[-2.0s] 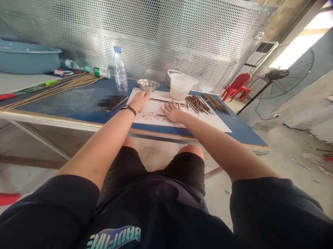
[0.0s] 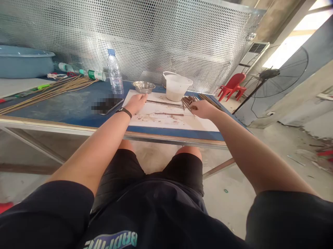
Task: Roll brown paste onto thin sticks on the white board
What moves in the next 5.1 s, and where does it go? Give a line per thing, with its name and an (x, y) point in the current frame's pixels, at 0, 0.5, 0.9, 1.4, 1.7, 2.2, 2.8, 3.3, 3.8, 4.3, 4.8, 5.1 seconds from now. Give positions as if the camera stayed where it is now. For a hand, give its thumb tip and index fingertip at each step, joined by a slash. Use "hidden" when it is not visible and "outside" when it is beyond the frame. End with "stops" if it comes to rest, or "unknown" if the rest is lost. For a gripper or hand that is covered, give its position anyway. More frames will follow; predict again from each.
thin stick coated in brown paste: (173, 114) (165, 115) (164, 115) (162, 119) (162, 116) (164, 119) (164, 121) (166, 117) (166, 117) (167, 120) stops
right hand: (192, 110)/(188, 110) (185, 116)/(182, 119) (158, 108)/(160, 108) (143, 121)/(154, 112) (146, 111)/(155, 107) (148, 119)/(157, 113) (151, 124)/(159, 116) (152, 116)/(161, 110) (154, 114)/(160, 109) (157, 126)/(164, 117) (157, 118)/(166, 111) (159, 125)/(167, 116)

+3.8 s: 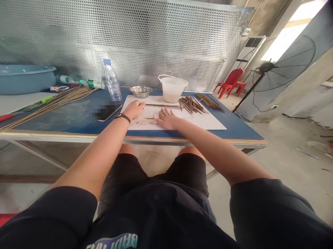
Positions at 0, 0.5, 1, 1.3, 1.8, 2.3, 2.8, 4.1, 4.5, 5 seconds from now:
thin stick coated in brown paste: (164, 119) (165, 123) (166, 120) (166, 122) (167, 121) (168, 118) (169, 122) (170, 122) (171, 118) (172, 121)
right hand: (151, 117)/(159, 112) (155, 129)/(163, 119) (155, 121)/(164, 114) (157, 128)/(165, 118) (158, 123)/(166, 115) (159, 117)/(166, 111) (162, 128)/(170, 118) (165, 132)/(169, 121) (166, 120)/(165, 115) (169, 128)/(173, 119)

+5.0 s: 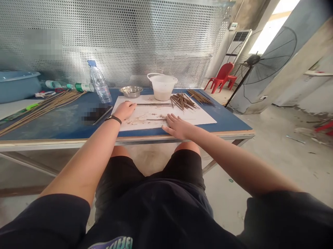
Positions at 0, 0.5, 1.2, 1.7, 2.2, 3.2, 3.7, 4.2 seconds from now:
thin stick coated in brown paste: (164, 120) (166, 119) (169, 117) (160, 118) (156, 118) (157, 122) (158, 118) (160, 120)
right hand: (160, 127)/(165, 117) (165, 129)/(168, 117) (177, 117)/(176, 111) (178, 116)/(176, 118) (141, 117)/(147, 112) (143, 128)/(151, 118) (144, 120)/(149, 114) (149, 122)/(155, 114)

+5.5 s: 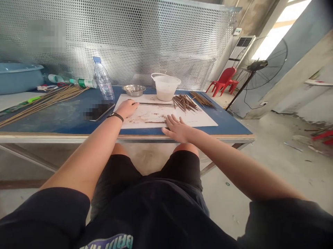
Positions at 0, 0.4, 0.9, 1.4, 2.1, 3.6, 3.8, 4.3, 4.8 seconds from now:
thin stick coated in brown paste: (162, 122) (164, 115) (165, 120) (167, 120) (168, 116) (168, 118) (167, 118) (161, 114) (160, 114)
right hand: (159, 129)/(165, 118) (158, 113)/(164, 108) (164, 123)/(168, 115) (168, 122)/(171, 114) (164, 108)/(164, 103) (164, 99)/(167, 96) (153, 108)/(157, 105) (140, 111)/(145, 102) (142, 108)/(146, 102)

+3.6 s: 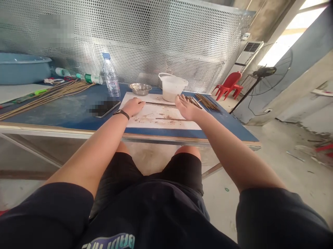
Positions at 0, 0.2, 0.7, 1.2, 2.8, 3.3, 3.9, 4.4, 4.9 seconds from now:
thin stick coated in brown paste: (173, 119) (172, 119) (165, 114) (164, 115) (171, 117) (152, 118) (143, 120) stops
left hand: (144, 102)/(141, 109) (144, 102)/(141, 109) (144, 102)/(141, 109) (145, 103)/(141, 109) (145, 103)/(140, 109) (146, 102)/(143, 106) (158, 121)/(153, 115) (160, 114)/(153, 106) (159, 116)/(154, 107)
right hand: (171, 99)/(173, 97) (159, 108)/(163, 106) (145, 110)/(150, 102) (148, 107)/(151, 102) (191, 116)/(189, 116) (173, 117)/(170, 119) (172, 107)/(176, 114) stops

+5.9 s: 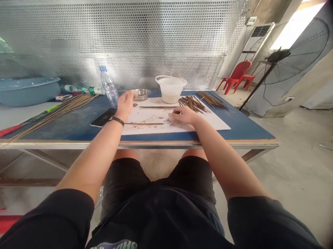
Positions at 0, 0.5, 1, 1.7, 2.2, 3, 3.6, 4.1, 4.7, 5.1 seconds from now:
thin stick coated in brown paste: (144, 124) (154, 124) (154, 125) (155, 122) (156, 124) (158, 122) stops
right hand: (168, 115)/(174, 119) (179, 123)/(181, 123) (139, 118)/(146, 115) (140, 115)/(149, 107) (143, 118)/(151, 111) (147, 115)/(153, 108) (148, 118)/(154, 110) (145, 125)/(154, 116) (149, 120)/(158, 112) (150, 125)/(159, 117)

